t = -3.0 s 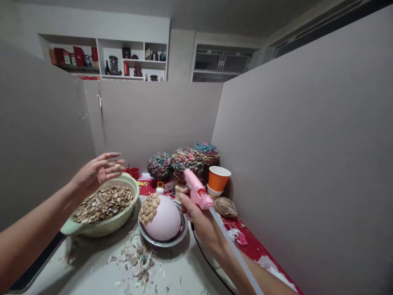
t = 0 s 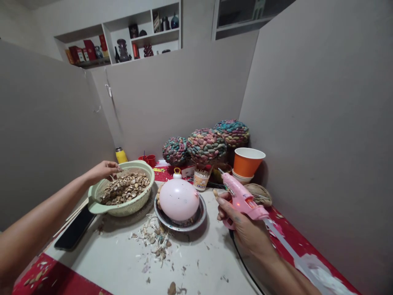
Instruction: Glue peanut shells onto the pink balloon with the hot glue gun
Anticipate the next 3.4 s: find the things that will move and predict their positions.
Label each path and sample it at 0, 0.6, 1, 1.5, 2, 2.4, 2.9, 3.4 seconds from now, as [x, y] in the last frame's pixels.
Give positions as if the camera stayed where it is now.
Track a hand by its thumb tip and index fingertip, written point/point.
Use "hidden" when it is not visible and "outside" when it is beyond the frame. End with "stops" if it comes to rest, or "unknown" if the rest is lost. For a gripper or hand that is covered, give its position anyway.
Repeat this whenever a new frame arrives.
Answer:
pink hot glue gun: [241, 197] [240, 199] [240, 198] [240, 200] [239, 202] [237, 201] [241, 212] [233, 220]
peanut shell piece: [216, 194] [214, 194] [215, 194] [214, 197] [213, 199] [212, 200] [210, 207] [210, 210]
left hand: [124, 172]/[120, 172] [105, 147]/[119, 164] [114, 153]/[120, 168] [115, 176]/[118, 186] [105, 202]/[112, 207] [127, 235]/[127, 238] [189, 230]/[182, 227] [210, 210]/[203, 206]
right hand: [219, 196]/[220, 200] [217, 199]/[219, 201] [216, 198]/[219, 202] [216, 199]/[217, 206] [215, 202]/[216, 208] [214, 203]/[216, 208] [215, 212]/[215, 214] [213, 217]/[214, 214]

